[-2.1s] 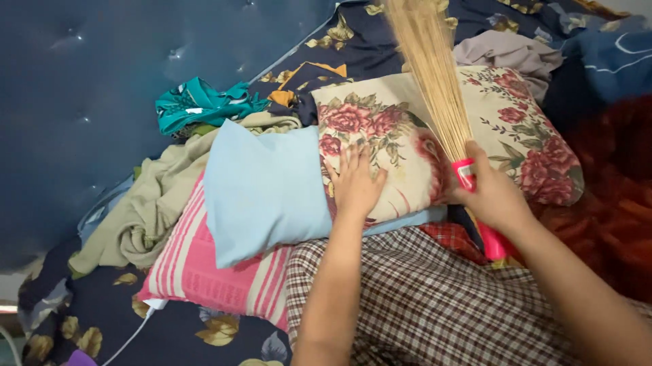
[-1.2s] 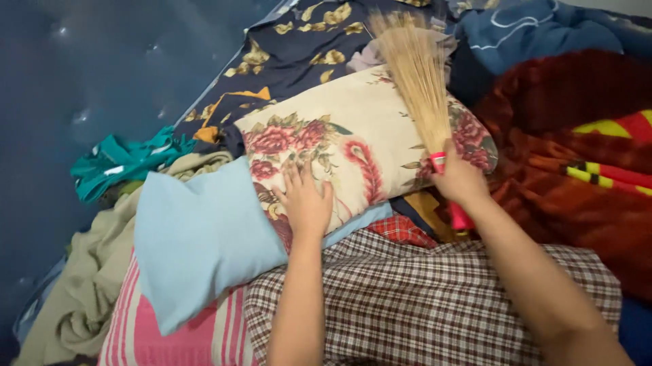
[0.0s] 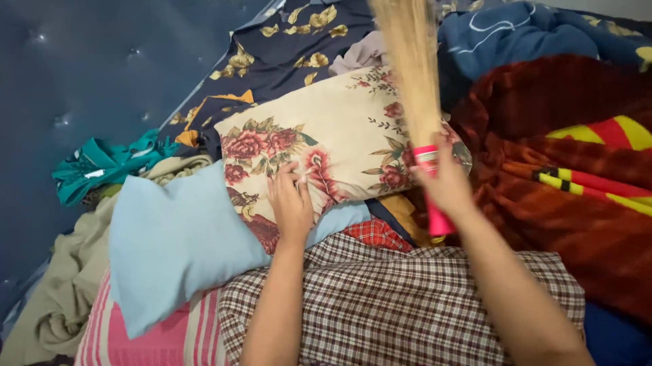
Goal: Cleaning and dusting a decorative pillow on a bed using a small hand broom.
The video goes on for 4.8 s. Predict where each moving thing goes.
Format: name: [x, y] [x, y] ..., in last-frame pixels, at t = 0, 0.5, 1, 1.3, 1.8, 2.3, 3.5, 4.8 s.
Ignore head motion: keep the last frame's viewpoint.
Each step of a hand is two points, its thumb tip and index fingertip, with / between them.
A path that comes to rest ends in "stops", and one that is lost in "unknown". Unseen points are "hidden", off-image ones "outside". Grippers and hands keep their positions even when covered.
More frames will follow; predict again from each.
straw hand broom with pink handle: [422, 117] [413, 136] [372, 153] [327, 177] [327, 169] [403, 140] [436, 131] [403, 137]
cream pillow with red flowers and bird print: [334, 147] [334, 147] [334, 147] [334, 147] [334, 147] [334, 147] [334, 147] [321, 167]
left hand: [304, 179]/[299, 177] [316, 189]/[320, 171] [282, 200]/[261, 175] [284, 196]/[255, 174] [284, 189]/[247, 169] [291, 192]/[271, 172] [289, 193]/[270, 173] [289, 138]/[278, 133]
right hand: [414, 170]/[439, 134] [410, 185]/[424, 152] [377, 201]/[388, 168] [366, 237]/[354, 193] [360, 237]/[355, 192] [404, 192]/[422, 157] [419, 179]/[437, 148] [415, 189]/[424, 151]

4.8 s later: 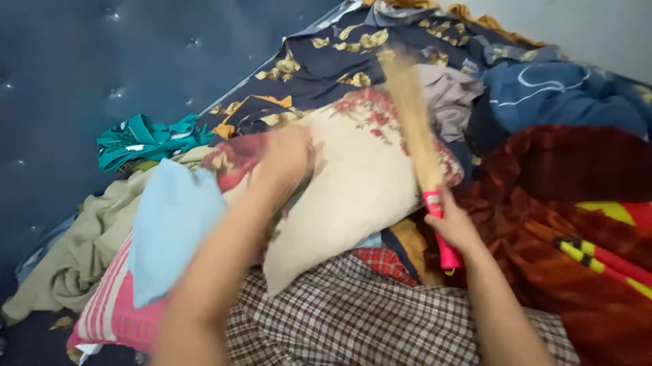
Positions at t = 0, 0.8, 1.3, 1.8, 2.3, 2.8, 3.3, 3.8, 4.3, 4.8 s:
straw hand broom with pink handle: [425, 163] [384, 190] [413, 171] [351, 171] [320, 171] [425, 163] [366, 181] [313, 216] [428, 168] [399, 157]
left hand: [316, 145]/[306, 139] [324, 183]/[306, 157] [323, 187]/[306, 159] [320, 191]/[303, 164] [304, 177]/[278, 153] [316, 191]/[309, 164] [314, 192]/[304, 168] [303, 188]/[275, 164] [316, 200]/[302, 172] [322, 195]/[298, 170]
right hand: [428, 216]/[444, 180] [406, 242]/[418, 212] [425, 226]/[445, 194] [387, 235]/[392, 199] [375, 248]/[368, 206] [417, 212]/[438, 183] [397, 235]/[394, 202] [358, 275]/[354, 228] [409, 215]/[414, 211] [407, 209]/[414, 193]

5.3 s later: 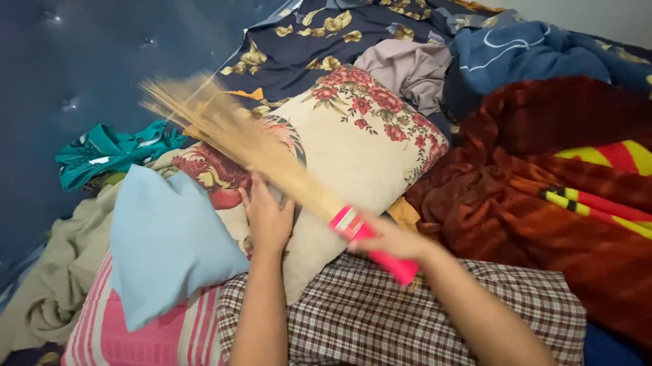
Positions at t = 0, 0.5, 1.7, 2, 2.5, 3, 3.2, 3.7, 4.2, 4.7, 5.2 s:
straw hand broom with pink handle: [295, 183] [377, 151] [300, 195] [305, 192] [371, 231] [352, 227] [330, 185] [386, 220] [371, 211] [357, 197] [319, 179]
left hand: [294, 195]/[254, 168] [300, 198]/[281, 173] [316, 246]/[293, 203] [304, 242]/[293, 183] [350, 284]/[349, 230] [340, 267]/[331, 213] [338, 236]/[320, 181] [369, 267]/[375, 212] [359, 250]/[361, 203] [358, 246]/[348, 198] [339, 221]/[312, 177]
right hand: [352, 248]/[347, 206] [376, 201]/[388, 182] [399, 189]/[415, 163] [403, 194]/[412, 165] [431, 193]/[442, 163] [432, 195]/[440, 173] [432, 195]/[440, 175] stops

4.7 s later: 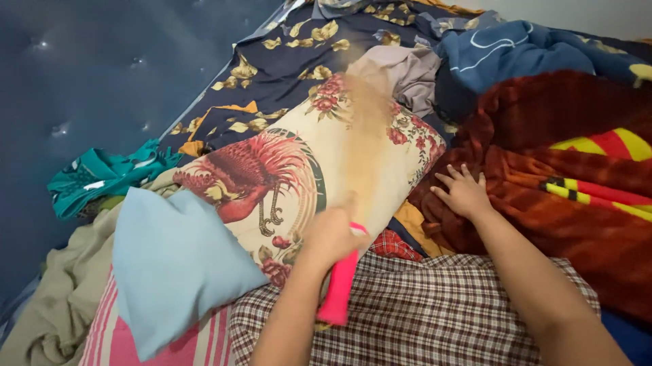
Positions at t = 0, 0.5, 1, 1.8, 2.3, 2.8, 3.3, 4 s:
straw hand broom with pink handle: [359, 193] [321, 179] [318, 159] [320, 160] [344, 159] [388, 200] [332, 163] [439, 129]
left hand: [364, 239]/[351, 195] [344, 218]/[314, 178] [344, 203]/[303, 161] [350, 205]/[309, 166] [369, 209]/[331, 160] [380, 249]/[376, 198] [329, 194]/[310, 162] [297, 194]/[277, 167]
right hand: [432, 190]/[437, 173] [433, 190]/[438, 173] [432, 191]/[437, 173] [432, 191]/[436, 174] [430, 190]/[436, 173] [431, 189]/[435, 173] [381, 207]/[372, 200] [441, 177]/[455, 152]

